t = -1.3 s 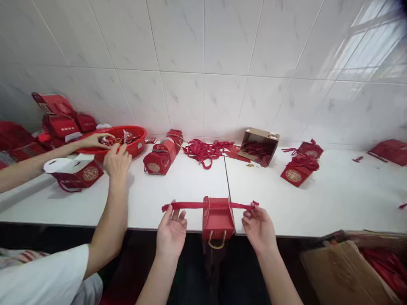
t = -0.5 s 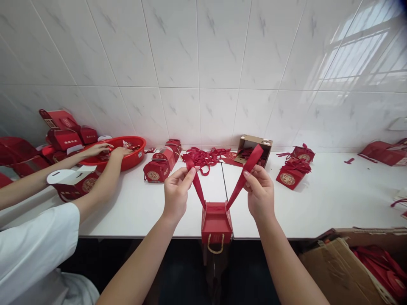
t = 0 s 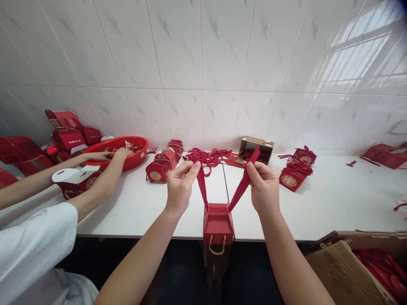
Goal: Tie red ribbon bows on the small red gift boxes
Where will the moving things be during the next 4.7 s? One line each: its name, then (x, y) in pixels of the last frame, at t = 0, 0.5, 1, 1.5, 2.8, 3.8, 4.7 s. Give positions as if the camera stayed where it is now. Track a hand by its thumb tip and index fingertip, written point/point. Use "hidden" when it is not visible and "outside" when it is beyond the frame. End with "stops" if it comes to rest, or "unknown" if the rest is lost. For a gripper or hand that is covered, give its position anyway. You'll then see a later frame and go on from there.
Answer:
red satin ribbon: (237, 195) (236, 192) (234, 202) (216, 186) (218, 211) (225, 214) (224, 214)
left hand: (199, 165)/(201, 174) (200, 161)/(204, 162) (216, 173)/(205, 149) (220, 191)/(217, 162) (161, 215)/(160, 202) (225, 216)/(228, 212) (212, 212)/(204, 215)
right hand: (249, 164)/(245, 165) (246, 166)/(242, 168) (230, 173)/(228, 168) (221, 183)/(218, 192) (269, 211)/(269, 214) (237, 213)/(239, 211) (242, 211)/(252, 214)

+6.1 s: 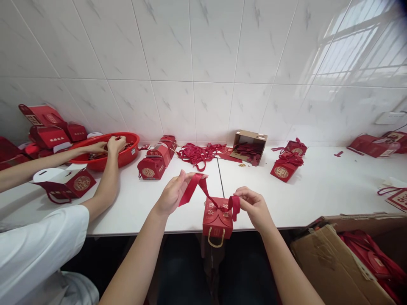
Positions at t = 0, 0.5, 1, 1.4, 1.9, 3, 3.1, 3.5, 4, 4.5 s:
red gift box with gold handles: (218, 218) (222, 216) (222, 215) (227, 218) (226, 216) (229, 214) (226, 214) (227, 214) (220, 213) (218, 208)
red satin ribbon: (219, 208) (224, 203) (223, 203) (229, 195) (229, 201) (228, 205) (226, 206) (227, 206) (219, 203) (218, 200)
left hand: (185, 170)/(203, 175) (193, 165)/(208, 160) (199, 173)/(191, 158) (234, 211)/(231, 204) (233, 210)/(231, 199) (209, 205)/(203, 215) (207, 206)/(204, 216) (200, 203)/(196, 208) (185, 195)/(182, 196) (187, 193)/(184, 194)
right hand: (237, 198)/(235, 197) (235, 175)/(234, 176) (249, 175)/(248, 176) (234, 171)/(235, 172) (260, 178)/(262, 178) (278, 195)/(280, 198) (276, 196)/(277, 200) (279, 198)/(280, 204) (273, 198)/(272, 201) (274, 199)/(275, 205)

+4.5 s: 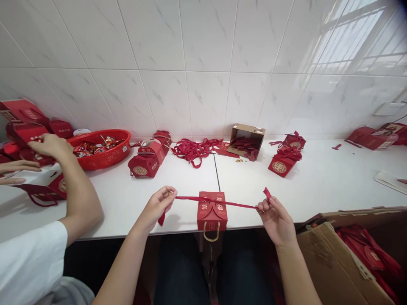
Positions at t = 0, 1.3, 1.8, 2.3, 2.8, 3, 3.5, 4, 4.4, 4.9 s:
red gift box with gold handles: (212, 211) (207, 219) (203, 202) (201, 203) (203, 210) (204, 218) (205, 223) (206, 222) (207, 218) (206, 218)
red satin ribbon: (212, 201) (210, 200) (205, 196) (202, 194) (204, 201) (203, 209) stops
left hand: (178, 194)/(176, 195) (195, 152)/(193, 149) (163, 169)/(157, 170) (197, 189)/(191, 189) (186, 202)/(185, 208) (189, 221)/(191, 225) (199, 213)/(209, 208) (202, 212)/(211, 215) (191, 209)/(193, 210) (194, 209)/(193, 216)
right hand: (271, 199)/(272, 205) (232, 160)/(231, 159) (258, 191)/(256, 195) (214, 197)/(218, 190) (222, 209)/(226, 211) (222, 200)/(219, 204) (205, 211)/(205, 216) (210, 215)/(209, 216) (221, 213)/(221, 214) (224, 210)/(225, 210)

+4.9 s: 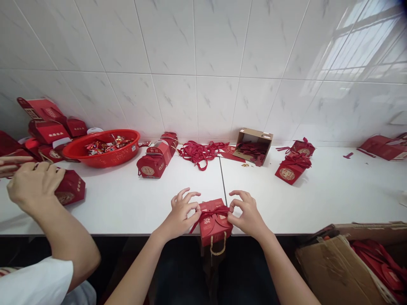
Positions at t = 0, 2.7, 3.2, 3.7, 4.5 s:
red gift box with gold handles: (214, 221) (301, 165) stops
red satin ribbon: (212, 213) (306, 153) stops
red gift box with red cord handles: (67, 188) hidden (194, 204) (196, 203) (203, 205)
red satin ribbon: hidden hidden (198, 167) (220, 186) (237, 211)
right hand: (232, 214)/(233, 214) (227, 199)/(227, 190) (199, 178)/(197, 174) (238, 212)/(236, 205) (250, 205)/(251, 205)

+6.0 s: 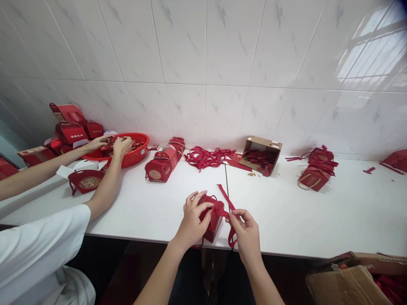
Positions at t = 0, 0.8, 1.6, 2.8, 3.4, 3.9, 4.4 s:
red gift box with red cord handles: (210, 218) (207, 221) (209, 225) (211, 225) (214, 225) stops
red satin ribbon: (228, 216) (216, 202) (201, 202) (201, 205) (217, 211) (216, 210) (216, 205)
left hand: (208, 211)/(215, 207) (205, 202)/(207, 203) (192, 210)/(189, 203) (160, 206)/(147, 198) (204, 212)/(203, 212) (196, 222)/(197, 230) (193, 210)/(194, 203)
right hand: (230, 214)/(232, 214) (215, 205)/(209, 198) (208, 202)/(203, 205) (239, 210)/(237, 207) (243, 217)/(239, 216) (234, 233)/(229, 230) (244, 214)/(238, 211)

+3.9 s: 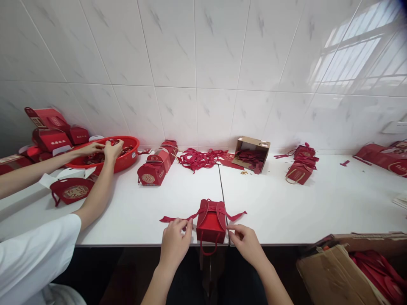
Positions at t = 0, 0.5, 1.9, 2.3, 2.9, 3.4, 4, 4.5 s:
red gift box with red cord handles: (211, 222) (211, 222) (220, 225) (224, 227) (225, 226) (223, 224) stops
red satin ribbon: (212, 209) (212, 204) (232, 198) (237, 196) (239, 193) (222, 180) (215, 188) (223, 209)
left hand: (194, 222)/(194, 230) (190, 211)/(190, 204) (200, 168)/(201, 167) (206, 163)/(209, 163) (208, 161)/(209, 161) (228, 184)/(220, 168) (213, 179)/(216, 173) (168, 204)/(170, 192)
right hand: (231, 229)/(225, 228) (238, 210)/(233, 208) (243, 173)/(240, 174) (247, 171)/(244, 167) (249, 164)/(245, 163) (229, 181)/(227, 190) (231, 193)/(218, 189) (274, 204)/(271, 205)

